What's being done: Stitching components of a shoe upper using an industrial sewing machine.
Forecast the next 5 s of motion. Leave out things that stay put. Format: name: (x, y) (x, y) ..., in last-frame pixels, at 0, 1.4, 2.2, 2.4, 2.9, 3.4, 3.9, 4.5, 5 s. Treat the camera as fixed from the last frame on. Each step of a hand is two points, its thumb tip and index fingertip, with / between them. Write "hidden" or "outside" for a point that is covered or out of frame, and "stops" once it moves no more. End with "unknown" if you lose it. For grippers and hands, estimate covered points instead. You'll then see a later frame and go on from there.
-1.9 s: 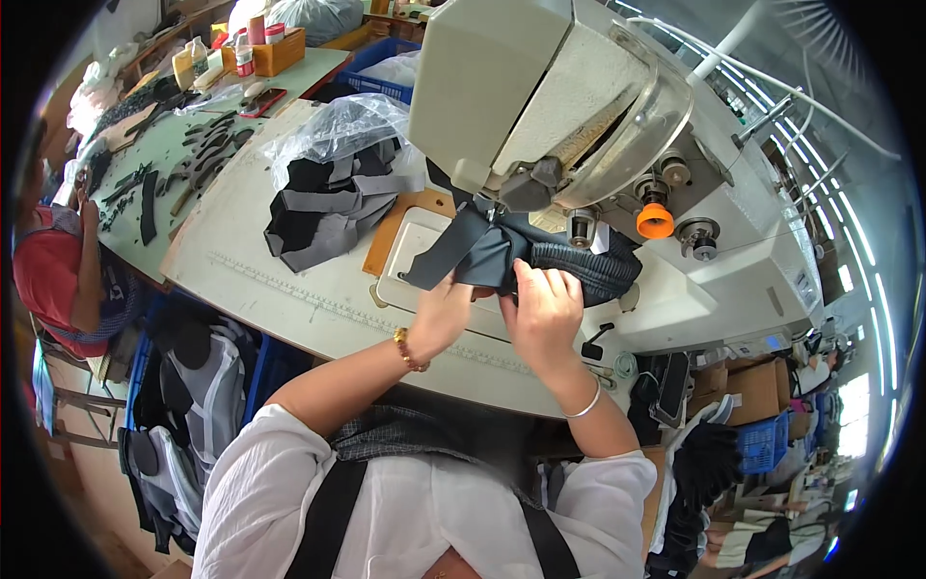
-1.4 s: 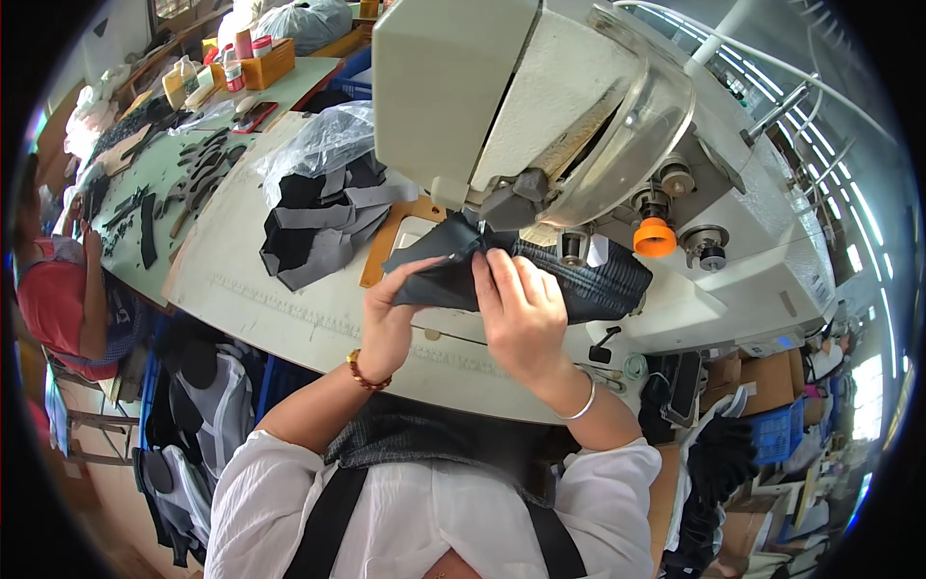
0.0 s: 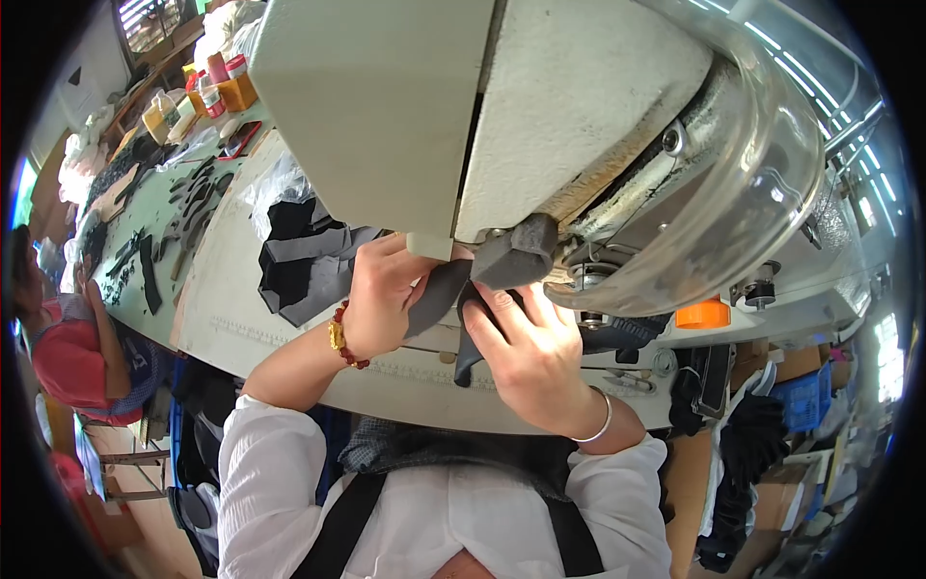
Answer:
black and gray shoe upper: (485, 316) (473, 324) (490, 334) (489, 333) (492, 314) (493, 321) (491, 322) (486, 330) (483, 329)
left hand: (425, 272)/(457, 257) (434, 298)/(464, 282) (453, 315)/(466, 301) (454, 308)/(474, 295) (434, 293)/(443, 275) (443, 312)/(453, 304) (449, 297)/(454, 290) (456, 309)/(472, 298) (439, 308)/(467, 289)
right hand: (488, 336)/(478, 311) (493, 336)/(493, 324) (516, 358)/(502, 319) (539, 341)/(521, 320) (535, 337)/(536, 335) (544, 335)/(516, 297) (560, 322)/(510, 287) (516, 319)/(503, 304) (516, 341)/(515, 324)

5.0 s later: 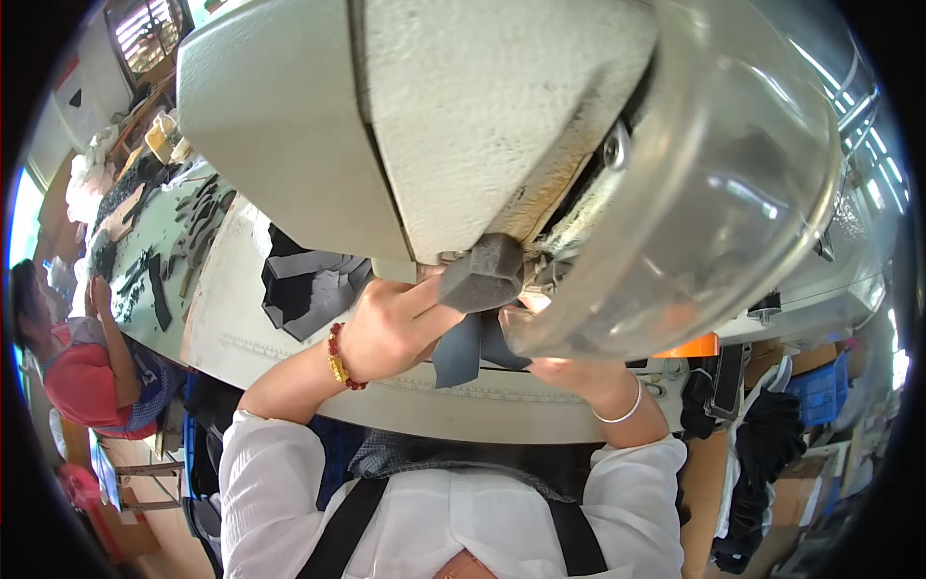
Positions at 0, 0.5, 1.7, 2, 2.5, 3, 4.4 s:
black and gray shoe upper: (480, 340) (465, 330) (474, 358) (480, 358) (494, 344) (496, 341) (486, 326)
left hand: (436, 320)/(461, 301) (438, 312)/(449, 284) (436, 323)/(460, 312) (442, 332)/(458, 325) (446, 339)/(451, 335) (447, 330)/(453, 331) (427, 307)/(457, 298)
right hand: (515, 352)/(513, 334) (497, 343)/(488, 348) (504, 344)/(497, 353) (512, 348)/(496, 346) (522, 321)/(527, 310) (524, 301)/(526, 295) (522, 306)/(509, 297)

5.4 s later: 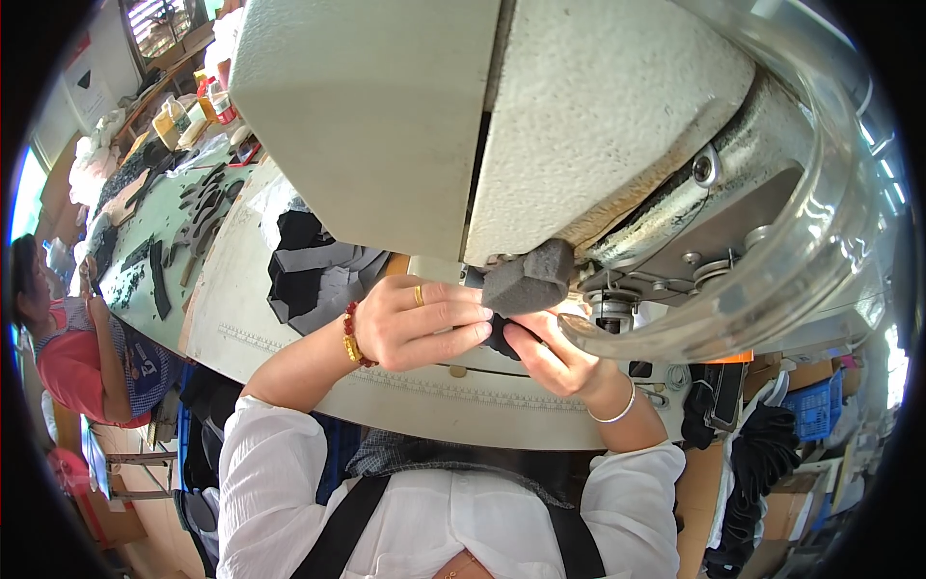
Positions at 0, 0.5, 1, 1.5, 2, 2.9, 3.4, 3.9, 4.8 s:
black and gray shoe upper: (498, 334) (497, 335) (513, 331) (507, 329) hidden hidden hidden (623, 433) (650, 566)
left hand: (458, 327)/(469, 317) (459, 330)/(470, 321) (465, 338)/(477, 330) (468, 329)/(479, 318) (445, 320)/(452, 311) (454, 281)/(462, 277) (456, 279)/(465, 275) (512, 439)/(542, 409) (347, 378)/(361, 360)
right hand: (524, 332)/(510, 328) (522, 332)/(512, 334) (556, 316)/(554, 317) (557, 318)/(556, 320) (526, 295)/(526, 298) (544, 300)/(546, 308) (534, 278)/(537, 288) (671, 429)/(675, 404) (708, 527)/(712, 525)

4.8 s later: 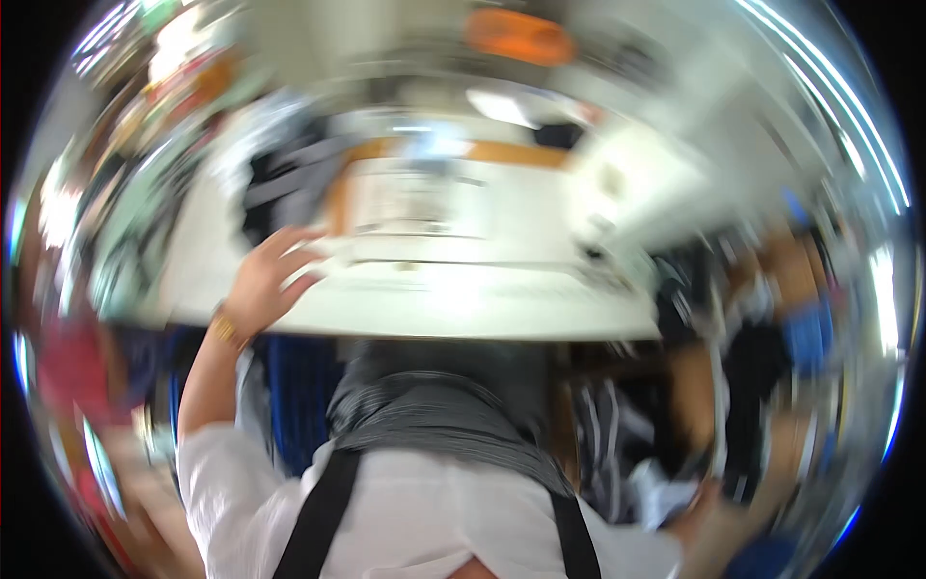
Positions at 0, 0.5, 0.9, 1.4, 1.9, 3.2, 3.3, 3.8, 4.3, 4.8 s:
black and gray shoe upper: hidden (228, 398) (236, 377) (244, 346) (474, 294) (468, 258) (469, 253) (473, 247) (456, 222) (456, 222)
bunch of gray and black fabric pieces: hidden (298, 148) (298, 148) (298, 148) (298, 148) (298, 148) (298, 148) (318, 145) (300, 126) (277, 121)
left hand: (309, 283)/(319, 261) (194, 443)/(181, 439) (206, 361)/(200, 375) (233, 345)/(222, 360) (387, 230)/(368, 186) (368, 224)/(372, 219) (320, 189)/(320, 184) (324, 132)/(334, 123) (283, 98)/(276, 91) (253, 85)/(248, 80)
right hand: (712, 445)/(716, 443) (502, 370)/(484, 359) (418, 382)/(390, 367) (407, 368)/(382, 283) (545, 296)/(545, 255) (478, 152)/(454, 137) (480, 154)/(456, 139) (484, 160)/(457, 139) (353, 283)/(324, 263) (326, 173)/(328, 170)

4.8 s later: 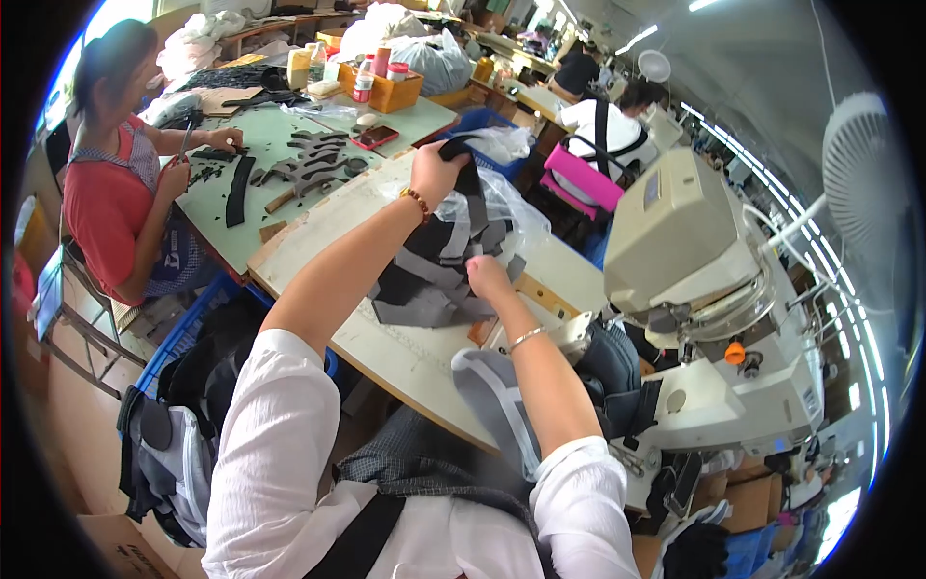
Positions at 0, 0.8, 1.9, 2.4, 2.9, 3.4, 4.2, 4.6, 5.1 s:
black and gray shoe upper: (590, 388) (590, 388) (560, 408) (571, 403) (584, 386) (584, 379) (565, 415) stops
gray fabric panel with strap: (475, 261) (466, 313) (447, 459) (486, 468) (542, 448) (579, 443) (567, 370) stops
bunch of gray and black fabric pieces: (466, 203) (452, 255) stops
left hand: (470, 158)/(464, 146) (434, 339)/(452, 325) (450, 394)/(481, 368) (492, 434)/(520, 416) (534, 445)/(553, 427) (577, 436)/(589, 417) (563, 353)/(585, 349) (559, 355)/(580, 353) (563, 350)/(584, 342)
right hand: (463, 269)/(464, 266) (466, 299)/(452, 288) (456, 499)/(421, 491) (560, 447)/(528, 419) (566, 408)/(551, 397) (607, 397)/(594, 377) (603, 361)/(602, 337) (616, 380)/(602, 347) (610, 378)/(601, 350)

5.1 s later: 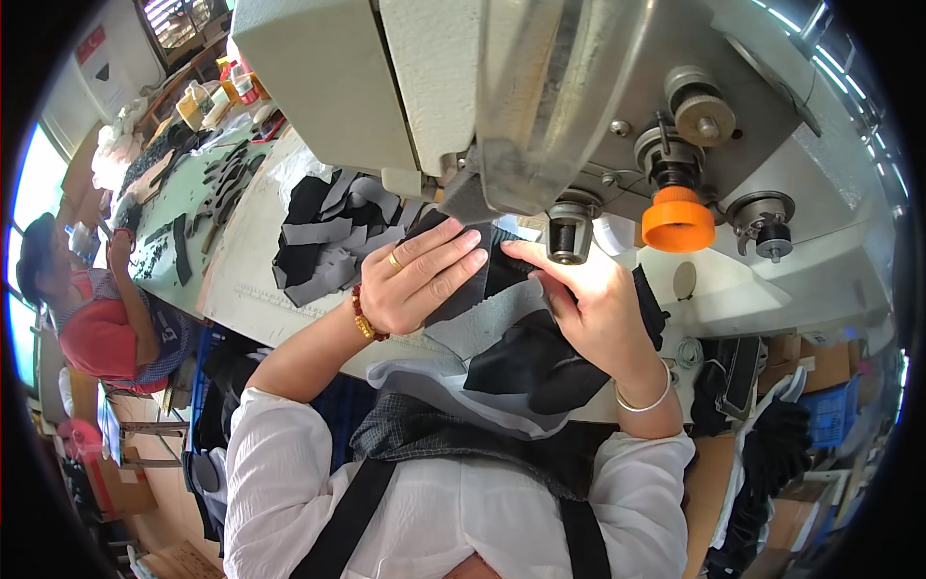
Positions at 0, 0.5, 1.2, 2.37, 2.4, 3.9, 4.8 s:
black and gray shoe upper: (521, 352) (524, 352) (519, 343) (518, 349) (518, 349) (512, 342) (500, 329)
gray fabric panel with strap: (466, 300) (465, 293) (473, 285) (473, 291) (473, 291) (466, 281) (461, 276)
right hand: (556, 280)/(517, 249) (542, 276)/(514, 246) (552, 272)/(526, 251) (550, 280)/(535, 259) (549, 280)/(534, 258) (544, 281)/(526, 261) (542, 271)/(522, 246)

